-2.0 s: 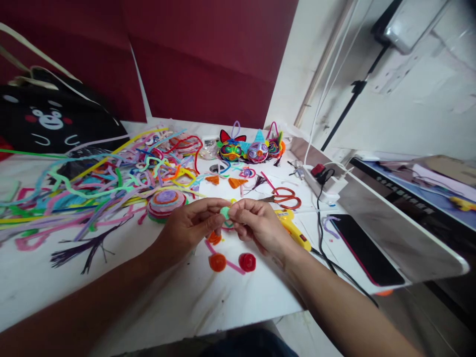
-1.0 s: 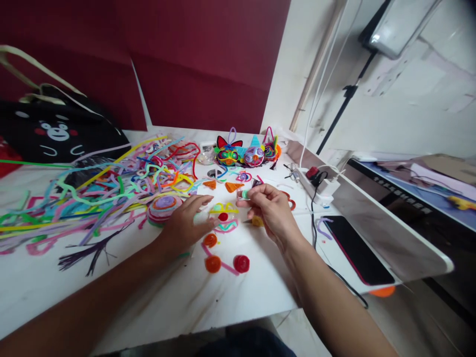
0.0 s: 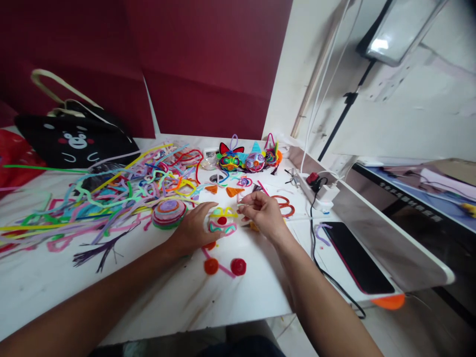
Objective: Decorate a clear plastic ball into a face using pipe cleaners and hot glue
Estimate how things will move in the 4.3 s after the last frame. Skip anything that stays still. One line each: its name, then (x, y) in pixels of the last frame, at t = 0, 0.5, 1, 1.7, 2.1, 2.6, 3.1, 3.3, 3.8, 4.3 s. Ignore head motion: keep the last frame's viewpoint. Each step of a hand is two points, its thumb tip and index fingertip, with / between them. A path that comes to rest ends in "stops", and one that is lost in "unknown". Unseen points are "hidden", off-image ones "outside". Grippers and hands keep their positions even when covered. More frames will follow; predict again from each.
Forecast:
clear plastic ball with pipe cleaner face: (222, 220) (222, 221) (222, 221) (222, 221) (222, 221) (220, 221) (219, 211) stops
left hand: (222, 232)/(218, 205) (220, 230)/(219, 211) (219, 230)/(218, 213) (223, 235)/(216, 207) (220, 235)/(216, 205) (213, 232)/(215, 203) (206, 215)/(210, 201) (205, 221)/(213, 209) stops
right hand: (240, 208)/(243, 203) (239, 207)/(243, 205) (238, 208)/(242, 206) (235, 221)/(238, 218) (236, 226)/(232, 213) (219, 237)/(220, 199) (220, 227)/(219, 189) stops

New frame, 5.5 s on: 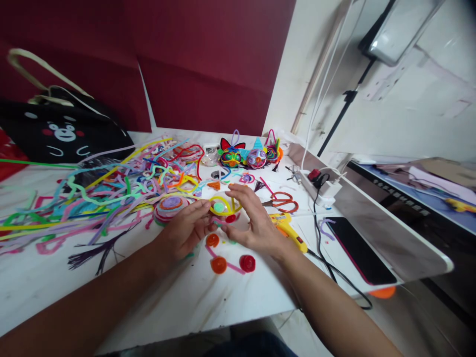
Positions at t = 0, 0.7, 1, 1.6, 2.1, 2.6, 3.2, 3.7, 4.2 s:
yellow hot glue gun: (287, 229) (287, 229) (287, 229) (281, 224) (282, 221) (278, 212) (287, 208) (273, 224) (261, 239)
left hand: (216, 205)/(215, 205) (224, 213)/(220, 208) (222, 211)/(217, 207) (220, 210)/(210, 195) (218, 210)/(217, 202) (218, 210)/(217, 203) (218, 208)/(215, 204) stops
right hand: (224, 228)/(225, 196) (226, 216)/(226, 213) (240, 204)/(241, 200) (289, 236)/(289, 229) (292, 233)/(293, 221) (288, 232)/(284, 224) (276, 226)/(280, 225) unknown

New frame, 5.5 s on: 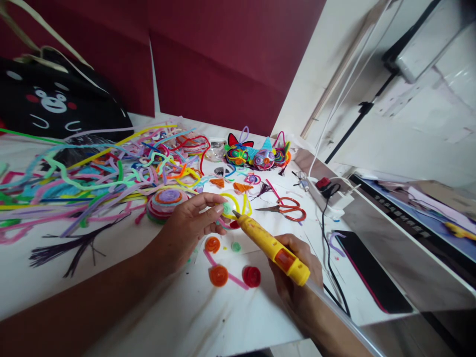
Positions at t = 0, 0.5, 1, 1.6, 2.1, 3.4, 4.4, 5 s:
clear plastic ball with pipe cleaner face: (234, 210) (234, 211) (234, 211) (233, 212) (226, 204) (230, 206) stops
mint green pipe cleaner coil: (236, 247) (236, 247) (236, 247) (236, 247) (236, 247) (236, 247) (236, 248) (236, 208)
yellow hot glue gun: hidden (277, 250) (279, 248) (281, 244) (279, 215) (270, 235) stops
left hand: (229, 209)/(225, 204) (229, 209)/(225, 204) (229, 209)/(225, 204) (226, 209)/(224, 204) (217, 203)/(215, 196) (219, 204)/(217, 197) (222, 207)/(218, 200) (224, 208)/(222, 203)

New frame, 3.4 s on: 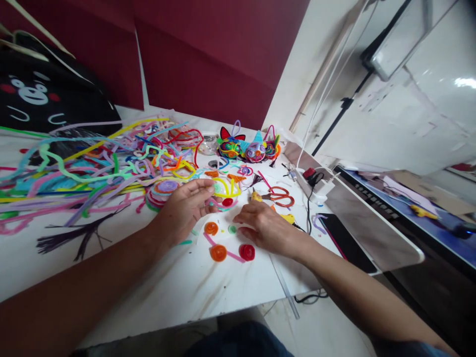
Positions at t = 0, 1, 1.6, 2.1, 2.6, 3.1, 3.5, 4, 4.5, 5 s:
mint green pipe cleaner coil: (233, 229) (232, 229) (231, 193) (229, 194) (229, 195) (231, 192) (239, 186) (246, 190) (248, 194) (246, 196)
left hand: (216, 190)/(213, 185) (219, 192)/(215, 187) (221, 193)/(218, 189) stops
right hand: (241, 229)/(234, 227) (235, 227)/(233, 229) (232, 193)/(236, 197) (231, 194)/(232, 197) (231, 195)/(234, 198) (229, 193)/(237, 195) (242, 185)/(248, 190) (247, 191)/(254, 195) (251, 194)/(254, 197) (249, 196)/(252, 199)

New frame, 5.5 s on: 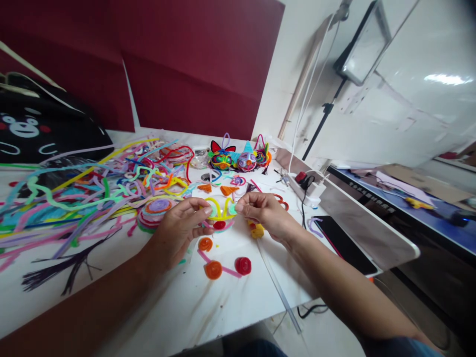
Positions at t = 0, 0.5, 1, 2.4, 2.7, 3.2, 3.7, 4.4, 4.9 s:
left hand: (214, 209)/(208, 206) (214, 209)/(207, 206) (214, 208)/(204, 202) (210, 208)/(195, 199) (209, 207)/(196, 197) (210, 208)/(196, 197) (212, 210)/(197, 197) (198, 202)/(195, 193) (208, 208)/(199, 193)
right hand: (234, 209)/(239, 212) (230, 211)/(238, 212) (228, 212)/(236, 213) (228, 206)/(232, 208) (233, 198)/(237, 198) (225, 210)/(232, 197) (225, 214)/(235, 198) (223, 232)/(231, 193) (228, 218)/(231, 194)

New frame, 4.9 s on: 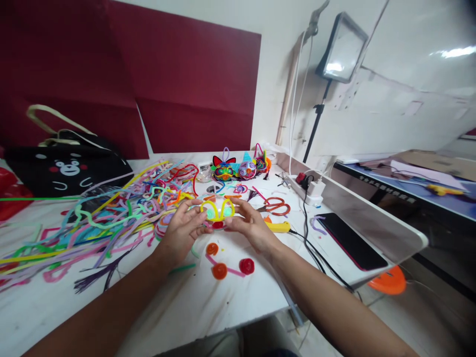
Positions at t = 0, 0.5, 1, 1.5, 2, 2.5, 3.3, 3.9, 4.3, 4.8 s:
left hand: (208, 215)/(202, 203) (212, 217)/(203, 205) (214, 216)/(203, 207) (209, 212)/(202, 207) (213, 215)/(205, 208) (218, 219)/(209, 211) (209, 216)/(202, 205) (208, 216)/(204, 202) (220, 230)/(212, 200) (224, 232)/(215, 201)
right hand: (225, 222)/(228, 202) (228, 211)/(230, 210) (227, 213)/(230, 211) (230, 208)/(230, 207) (226, 220)/(227, 212) (225, 221)/(225, 218) (242, 201)/(238, 198) (234, 214)/(234, 210) (236, 211)/(236, 207) (234, 208)/(233, 215)

